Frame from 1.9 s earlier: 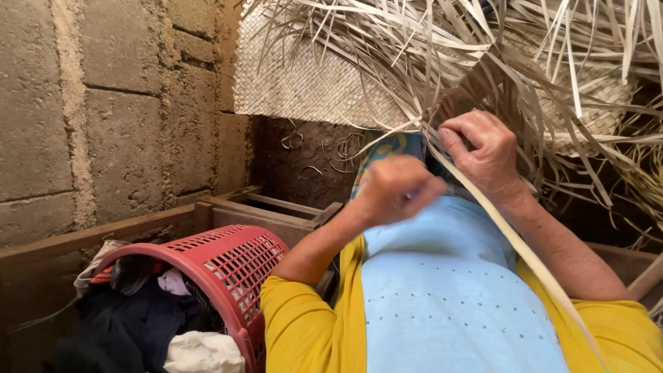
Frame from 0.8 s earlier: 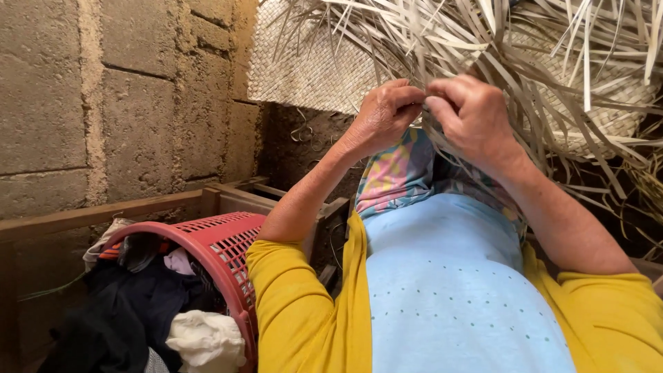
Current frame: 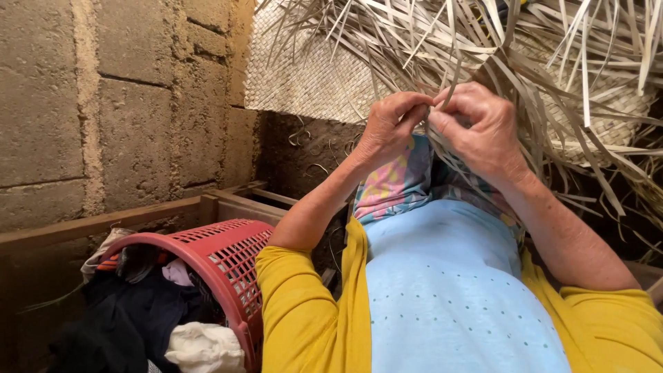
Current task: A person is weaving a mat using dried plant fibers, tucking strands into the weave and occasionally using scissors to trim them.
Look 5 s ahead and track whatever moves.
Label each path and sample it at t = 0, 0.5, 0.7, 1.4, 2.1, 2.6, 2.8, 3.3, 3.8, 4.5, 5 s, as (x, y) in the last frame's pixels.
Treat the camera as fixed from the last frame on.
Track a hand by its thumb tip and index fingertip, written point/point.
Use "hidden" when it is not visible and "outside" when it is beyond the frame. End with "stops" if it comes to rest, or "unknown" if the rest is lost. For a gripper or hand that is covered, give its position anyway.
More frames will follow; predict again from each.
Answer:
partly woven fiber piece with loose strands: (474, 79) (480, 97) (481, 94) (476, 89) (475, 94) (478, 93) (480, 92) (475, 92) (480, 89) (480, 97) (494, 84)
left hand: (427, 106)/(434, 102) (437, 119)/(439, 115) (439, 118)/(441, 113) (432, 121)/(430, 122) (429, 110)/(431, 110) (436, 119)/(433, 120) (439, 120)/(434, 122) (436, 118)/(434, 118) (439, 112)/(432, 120) (395, 13)/(398, 21) (436, 154)/(436, 145)
right hand: (430, 112)/(435, 113) (442, 142)/(446, 154) (438, 136)/(442, 131) (469, 114)/(458, 95) (433, 137)/(432, 136) (448, 135)/(455, 138) (445, 139)/(457, 142) (455, 128)/(454, 118) unknown

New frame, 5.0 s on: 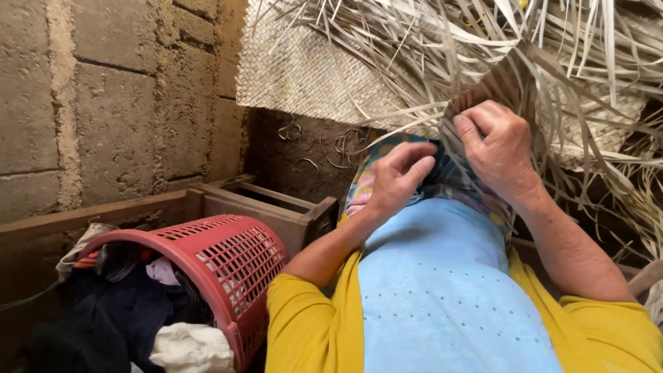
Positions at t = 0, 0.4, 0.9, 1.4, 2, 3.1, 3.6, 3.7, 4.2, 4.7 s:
long dried fiber strip: hidden hidden hidden (645, 49) outside (559, 166) (440, 137) (439, 138) (423, 138) (425, 136)
left hand: (432, 156)/(432, 147) (449, 118)/(437, 102) (418, 73)/(410, 68) (423, 151)/(406, 166) (477, 184)/(483, 175) (450, 122)/(453, 117) (384, 86)/(386, 90) (370, 81)/(372, 82) (324, 66)/(326, 70) (280, 59)/(279, 60)
right hand: (453, 117)/(457, 126) (469, 115)/(471, 115) (479, 147)/(501, 125) (637, 43)/(647, 51) outside unknown

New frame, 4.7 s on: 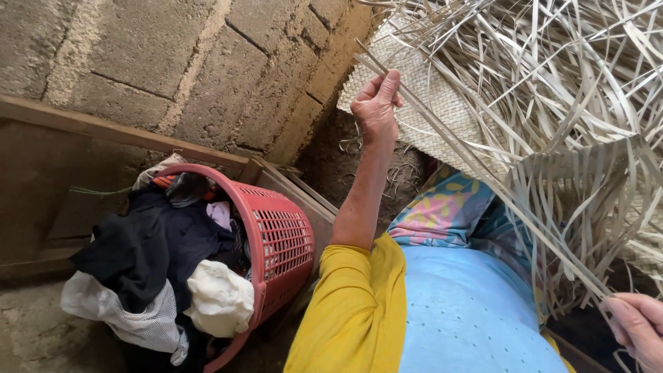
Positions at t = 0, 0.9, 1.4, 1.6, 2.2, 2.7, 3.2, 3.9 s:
partly woven fiber piece with loose strands: (580, 174) (580, 174) (580, 174) (580, 174) (580, 174) (582, 164) (560, 166) (552, 165)
long dried fiber strip: (497, 186) (514, 208) (544, 212) (559, 232) (583, 225) (581, 200) (570, 197) (583, 191)
left hand: (396, 75)/(394, 76) (468, 176)/(459, 172) (430, 127)/(436, 114) (560, 240)/(563, 215) (569, 221)/(573, 214) (614, 125)/(600, 134) (563, 101)/(556, 112) outside
right hand: (613, 302)/(600, 303) (584, 259)/(584, 255) (597, 267)/(596, 263) (559, 240)/(567, 253) (589, 222)/(596, 216) (583, 198)/(586, 189) (563, 197)/(568, 194) (578, 192)/(581, 188)

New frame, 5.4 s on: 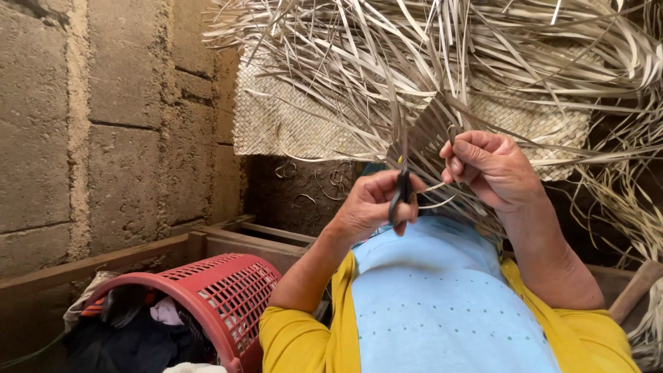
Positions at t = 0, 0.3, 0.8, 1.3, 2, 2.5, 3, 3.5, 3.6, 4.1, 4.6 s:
black and yellow scissors: (402, 166) (427, 190) (428, 179) (428, 153) (475, 159) (506, 67) (473, 81) stops
long dried fiber strip: (452, 166) (453, 165) (445, 166) (451, 175) (476, 163) (521, 157) (487, 133) (631, 111) hidden hidden hidden
long dried fiber strip: hidden hidden hidden hidden hidden hidden hidden hidden hidden (485, 70) (446, 138)
left hand: (413, 213)/(421, 184) (427, 247)/(449, 222) (425, 220)/(452, 203) (412, 181)/(418, 158) (443, 176)/(471, 148) (476, 60)/(471, 69) (409, 158)/(426, 150) outside outside (391, 7)/(400, 1) (436, 150)/(442, 133)
right hand: (456, 143)/(452, 146) (458, 137)/(455, 142) (448, 152)/(444, 157) (453, 172)/(447, 177) (474, 152)/(471, 156) (530, 134)/(538, 131) (577, 109)/(574, 112) outside outside (486, 73)/(486, 66) (453, 148)/(445, 157)

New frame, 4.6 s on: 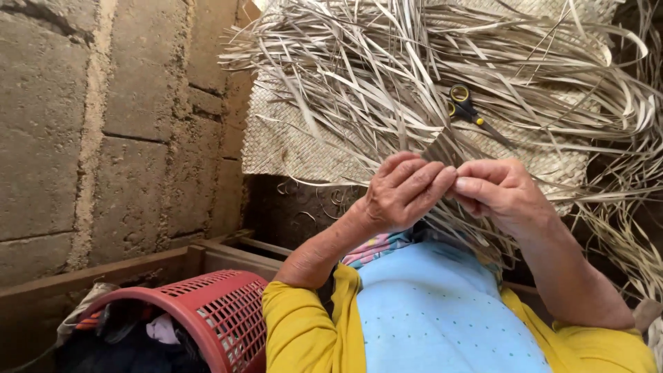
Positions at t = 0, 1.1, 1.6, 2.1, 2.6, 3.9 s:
long dried fiber strip: (454, 174) (433, 214) (414, 208) (424, 224) (388, 204) (432, 211)
left hand: (444, 186)/(451, 170) (413, 208)/(418, 209) (359, 182)/(363, 189) (423, 229)/(409, 233) (263, 244)/(275, 235) (366, 206)/(368, 211)
right hand: (459, 183)/(451, 190) (454, 216)/(456, 192) (464, 233)/(459, 227) (435, 223)/(429, 223) (506, 186)/(494, 184) (572, 179)/(572, 161)

